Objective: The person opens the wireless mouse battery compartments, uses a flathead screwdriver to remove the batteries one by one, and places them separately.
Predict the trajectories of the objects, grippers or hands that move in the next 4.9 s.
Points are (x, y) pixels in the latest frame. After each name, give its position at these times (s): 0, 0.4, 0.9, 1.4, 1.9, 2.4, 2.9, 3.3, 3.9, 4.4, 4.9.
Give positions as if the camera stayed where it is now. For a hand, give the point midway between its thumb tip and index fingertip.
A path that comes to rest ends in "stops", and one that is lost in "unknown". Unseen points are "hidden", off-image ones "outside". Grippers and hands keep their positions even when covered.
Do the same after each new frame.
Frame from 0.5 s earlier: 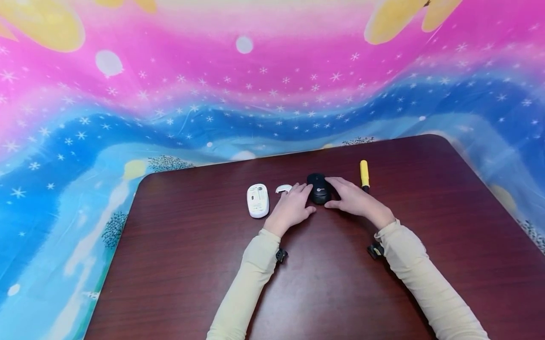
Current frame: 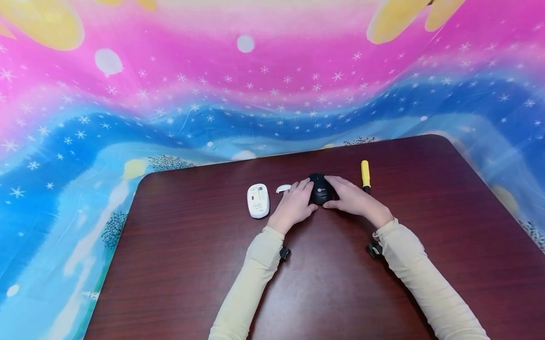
black wireless mouse: (320, 189) (320, 189) (321, 189) (321, 189) (321, 189) (316, 180) (309, 181) (301, 182) (294, 182) stops
black curved battery cover: hidden hidden hidden hidden hidden hidden (310, 167) (300, 169) (292, 168) stops
left hand: (318, 193) (318, 192) (318, 191) (319, 190) (317, 189) (319, 182) (307, 178) (299, 178) (292, 180) stops
right hand: (327, 190) (327, 190) (327, 190) (326, 190) (325, 188) (324, 172) (314, 167) (305, 168) (298, 168) stops

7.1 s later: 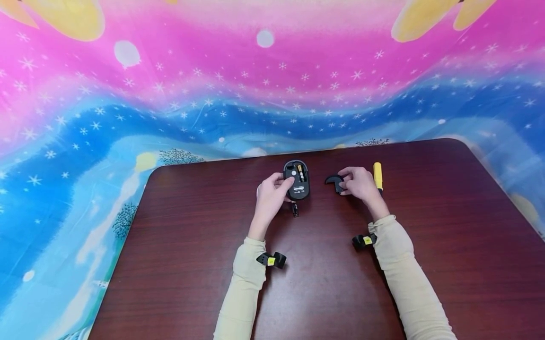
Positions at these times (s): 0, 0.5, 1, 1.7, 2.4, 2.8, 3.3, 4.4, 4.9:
yellow-handled flathead screwdriver: (379, 183) (379, 183) (379, 183) (375, 186) (380, 184) (379, 183) (379, 180) (374, 154) (364, 151)
right hand: (344, 179) (346, 179) (352, 171) (375, 165) (386, 172) (387, 177) (387, 177) (384, 142) (378, 139)

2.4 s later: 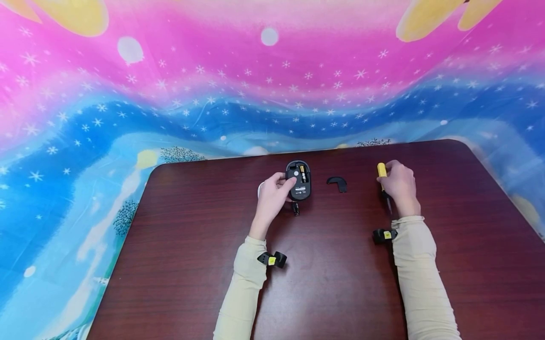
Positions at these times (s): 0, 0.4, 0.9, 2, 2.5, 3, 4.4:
yellow-handled flathead screwdriver: (384, 183) (383, 182) (384, 179) (382, 152) (375, 147) (365, 148) (335, 158)
right hand: (387, 172) (388, 177) (388, 177) (387, 142) (380, 139) (373, 139) (342, 149)

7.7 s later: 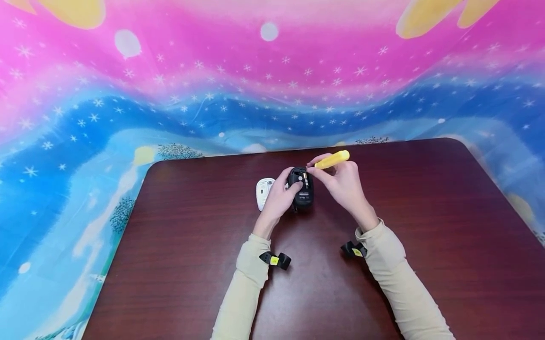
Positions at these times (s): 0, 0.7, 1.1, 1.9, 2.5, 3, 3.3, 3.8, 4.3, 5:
yellow-handled flathead screwdriver: (324, 164) (351, 149) (357, 145) (364, 155) (371, 158) (375, 163) (373, 169) (373, 175) (372, 179) (372, 180)
gold and black battery: (306, 179) (317, 185) (312, 182) stops
right hand: (313, 166) (338, 150) (349, 143) (365, 150) (372, 153) (377, 156) (375, 162) (377, 168) (376, 174) (376, 177)

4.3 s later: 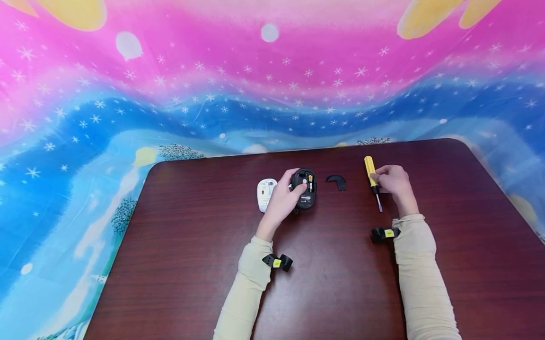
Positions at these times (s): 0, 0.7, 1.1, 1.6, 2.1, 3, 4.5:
right hand: (377, 175) (377, 177) (379, 178) (374, 160) (357, 156) (315, 166) (310, 176)

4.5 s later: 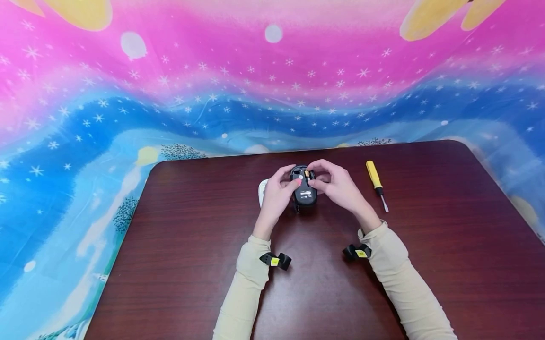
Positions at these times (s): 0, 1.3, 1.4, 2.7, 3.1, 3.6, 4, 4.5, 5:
black wireless mouse: (304, 185) (305, 186) (305, 186) (323, 189) (326, 191) (326, 192) (324, 192) (322, 195) (321, 196)
gold and black battery: (308, 177) (310, 176) (310, 176) (351, 182) (351, 189) (348, 197) (347, 201) stops
left hand: (301, 172) (302, 173) (302, 173) (321, 177) (325, 180) (325, 180) (323, 180) (318, 183) (317, 183)
right hand: (311, 176) (311, 174) (312, 175) (352, 168) (352, 177) (349, 187) (348, 191) (348, 193) (347, 196)

